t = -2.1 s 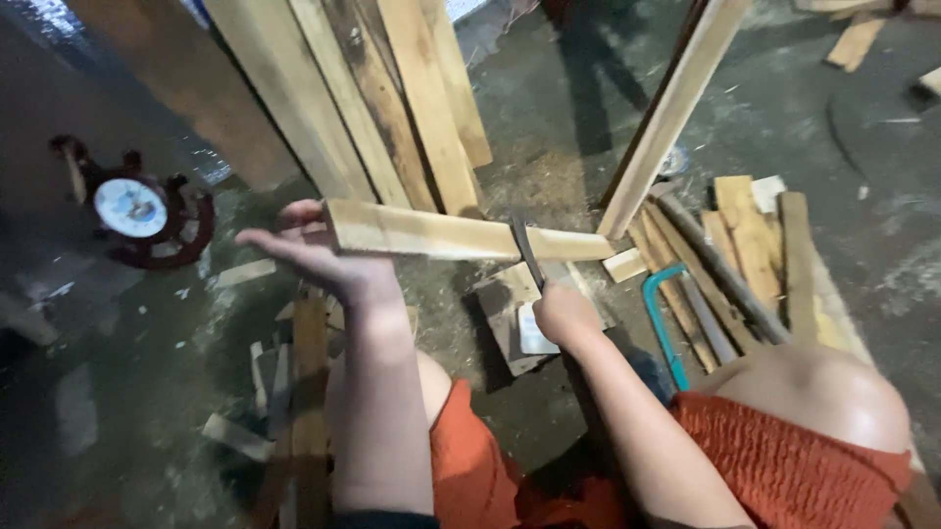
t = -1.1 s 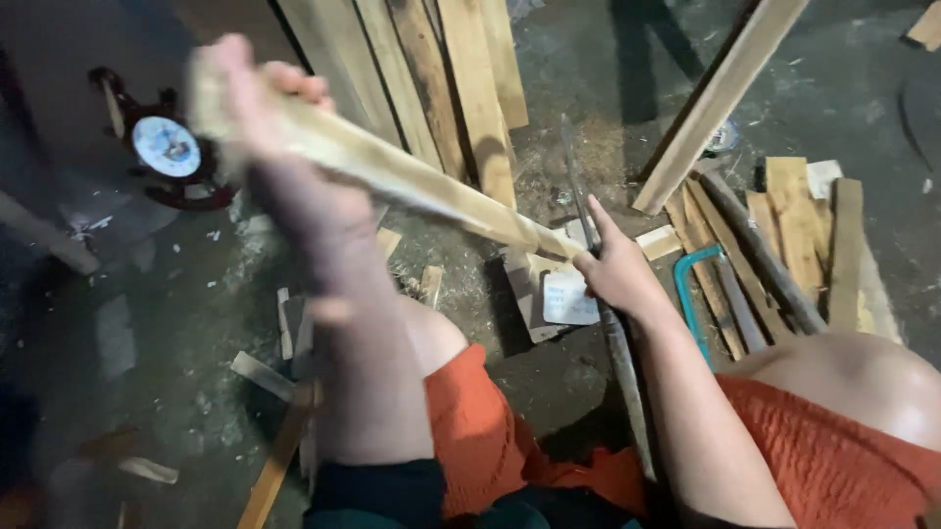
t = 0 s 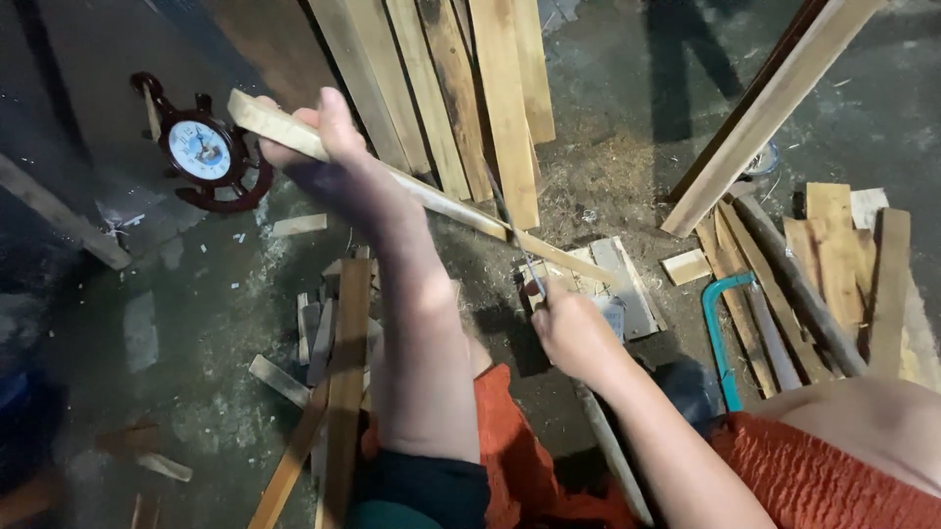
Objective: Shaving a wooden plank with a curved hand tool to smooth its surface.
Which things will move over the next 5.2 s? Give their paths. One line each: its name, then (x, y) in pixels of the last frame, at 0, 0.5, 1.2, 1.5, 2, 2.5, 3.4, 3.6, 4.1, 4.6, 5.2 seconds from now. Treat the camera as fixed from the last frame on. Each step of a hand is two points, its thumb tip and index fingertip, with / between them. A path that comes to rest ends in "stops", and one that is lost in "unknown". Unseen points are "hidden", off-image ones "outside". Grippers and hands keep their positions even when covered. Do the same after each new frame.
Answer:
pale wooden plank: (434, 200) (427, 204) (430, 185) (432, 193) (433, 184) (430, 180) (432, 180) (430, 185) (428, 178) (420, 171) (409, 156)
curved knife with long wooden handle: (566, 345) (571, 345) (564, 347) (570, 353) (561, 357) (558, 356) (562, 348) (600, 343) (587, 338) (610, 343) (580, 339)
left hand: (324, 102)/(268, 102) (306, 95)/(287, 113) (347, 100)/(285, 112) (359, 111)/(294, 120) (364, 110)/(304, 108) (368, 94)/(304, 102) (381, 102)/(319, 113) (372, 110)/(321, 118) (383, 110)/(331, 115) (416, 126)/(372, 126) (439, 134)/(409, 136)
right hand: (543, 320)/(543, 282) (551, 310)/(547, 295) (525, 314)/(531, 302) (537, 318)/(542, 303) (538, 324)/(545, 299) (531, 323)/(541, 303) (539, 310)/(545, 303) (582, 304)/(584, 305) (570, 300)/(568, 297) (594, 314)/(601, 315) (561, 307)/(568, 302)

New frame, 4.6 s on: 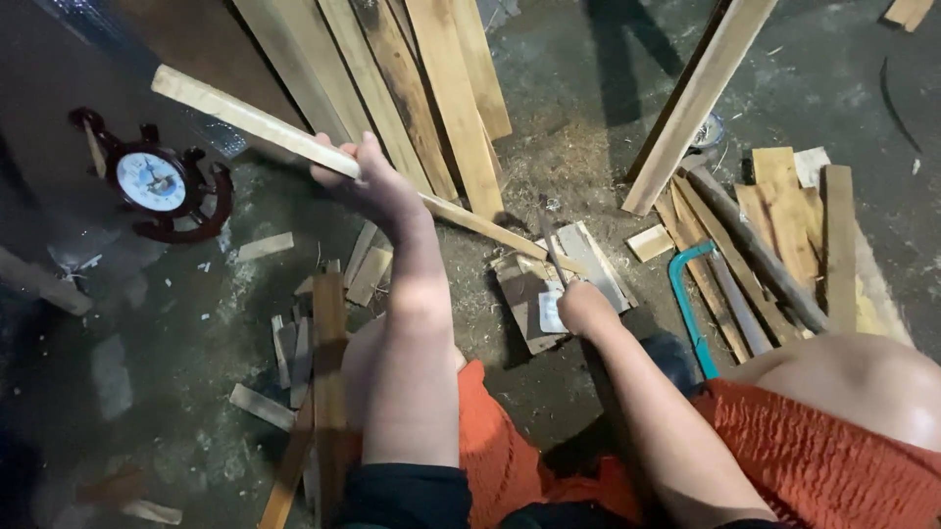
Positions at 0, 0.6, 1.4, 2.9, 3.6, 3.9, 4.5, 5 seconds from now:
pale wooden plank: (375, 179) (362, 166) (334, 178) (320, 220) (299, 240) (305, 201) (396, 144) (398, 143)
curved knife with long wooden handle: (585, 331) (552, 329) (546, 345) (561, 340) (614, 325) (614, 313) (585, 322) (568, 324)
left hand: (365, 135)/(322, 140) (389, 141)/(360, 146) (365, 148)/(326, 145) (246, 192)/(194, 171) (163, 236)/(149, 208) (259, 178)/(205, 144) (428, 144)/(404, 95) (437, 154)/(415, 93)
right hand: (567, 303)/(573, 304) (531, 300)/(537, 294) (523, 313)/(527, 303) (536, 305)/(543, 301) (597, 298)/(595, 303) (591, 285)/(585, 285) (563, 282)/(554, 277) (546, 284)/(543, 282)

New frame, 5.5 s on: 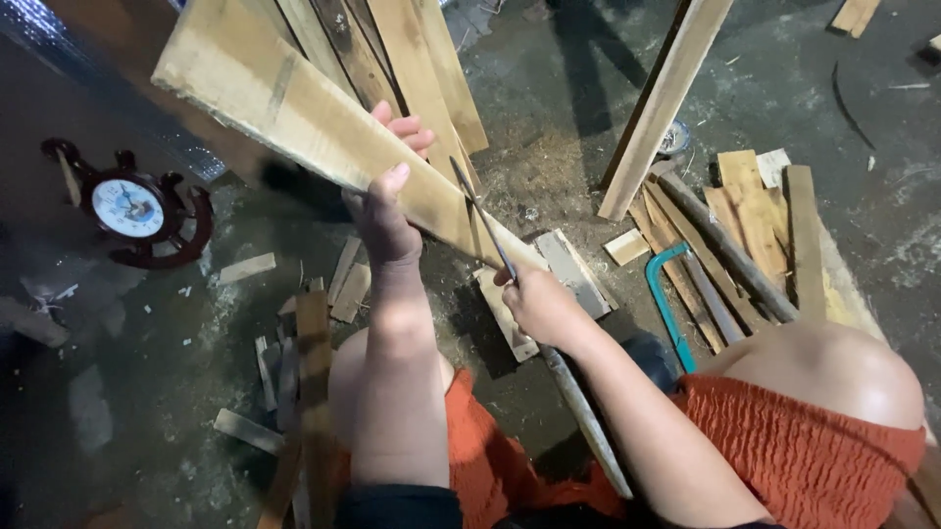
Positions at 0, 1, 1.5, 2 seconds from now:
left hand: (399, 170)/(379, 107) (398, 170)/(388, 112) (395, 166)/(410, 140) (405, 169)/(376, 120)
right hand: (509, 289)/(500, 287) (513, 299)/(505, 292) (514, 298)/(500, 298) (521, 298)/(519, 300)

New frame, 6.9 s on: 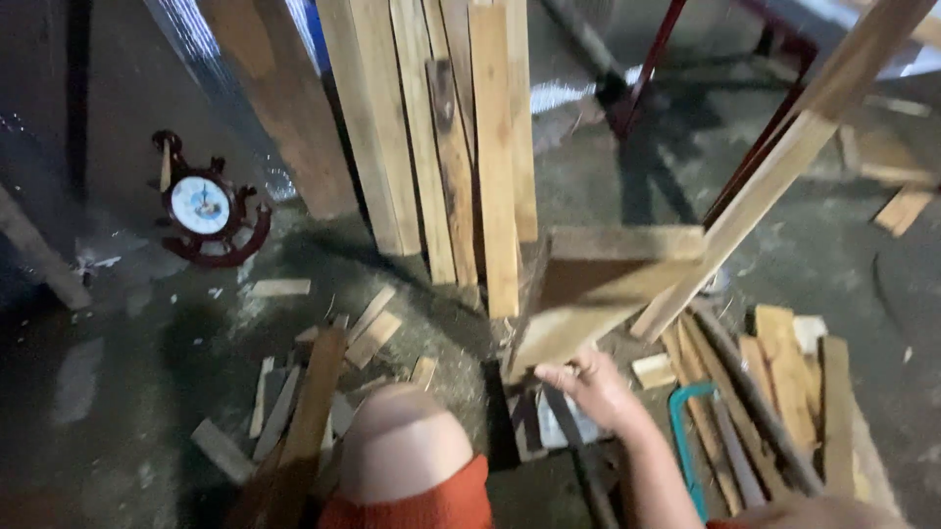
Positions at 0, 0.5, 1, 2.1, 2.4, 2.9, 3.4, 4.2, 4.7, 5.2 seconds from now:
pale wooden plank: (581, 301) (614, 286) (629, 246) (420, 226) (411, 231) (412, 238) (407, 237) (416, 229) (415, 239) (427, 278)
curved knife with long wooden handle: (576, 448) (576, 448) (576, 448) (562, 425) (551, 425) (536, 422) (530, 425) (535, 421) (539, 423) (552, 408)
right hand: (545, 378)/(546, 368) (557, 379)/(552, 368) (563, 341)/(559, 326) (525, 376)/(524, 358) (520, 385)/(513, 373) (509, 388)/(496, 383) (503, 393)/(490, 376) (511, 397)/(490, 375) (511, 391)/(498, 373) (530, 341)/(527, 308)

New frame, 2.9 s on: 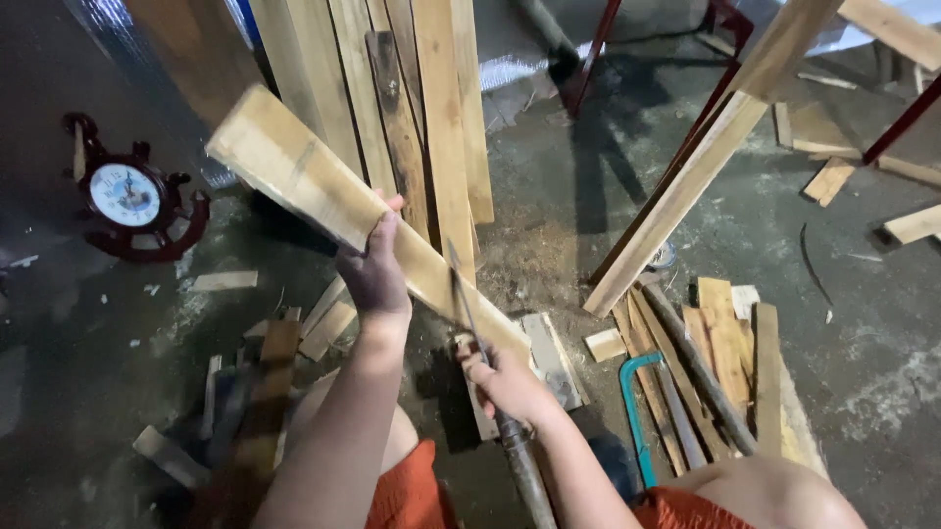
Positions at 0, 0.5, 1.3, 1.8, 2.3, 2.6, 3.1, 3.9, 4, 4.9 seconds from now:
pale wooden plank: (365, 220) (359, 220) (368, 211) (368, 222) (383, 263) (383, 268) (360, 248) (356, 251) (352, 253) (344, 241)
left hand: (390, 206)/(399, 198) (391, 220)/(396, 198) (401, 222)/(398, 203) (414, 228)/(402, 218) (451, 279)/(421, 253) (451, 286)/(426, 258) (428, 269)/(396, 250) (427, 258)/(399, 235) stops
right hand: (474, 369)/(461, 364) (467, 374)/(455, 359) (475, 379)/(454, 358) (476, 372)/(462, 354) (492, 321)/(489, 288) (492, 323)/(485, 283) (475, 333)/(489, 295) stops

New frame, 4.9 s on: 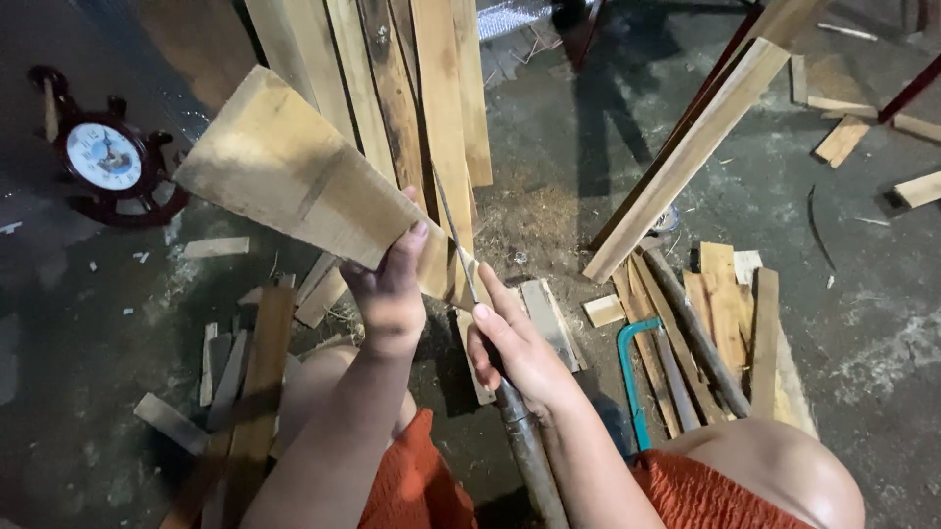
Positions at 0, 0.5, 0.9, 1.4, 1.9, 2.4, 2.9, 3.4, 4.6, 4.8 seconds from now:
pale wooden plank: (338, 206) (338, 198) (331, 196) (333, 200) (341, 190) (341, 189) (337, 195) (326, 191) (371, 189) (317, 192)
curved knife with long wooden handle: (503, 382) (504, 375) (498, 375) (501, 381) (501, 378) (503, 375) (513, 375) (514, 374) (524, 377) (524, 371)
left hand: (420, 227)/(403, 203) (413, 215)/(396, 196) (407, 212)/(390, 190) (414, 222)/(394, 199) (423, 215)/(401, 193) (418, 204)/(394, 191) (399, 198)/(367, 190) (395, 192)/(362, 179) (469, 230)/(439, 226) (459, 219)/(423, 229)
right hand: (483, 305)/(487, 270) (485, 302)/(488, 276) (477, 301)/(485, 273) (480, 308)/(483, 276) (480, 300)/(485, 266) (482, 301)/(488, 276) (492, 302)/(502, 290) (492, 300)/(501, 294) (504, 292)/(514, 279) (502, 287)/(510, 265)

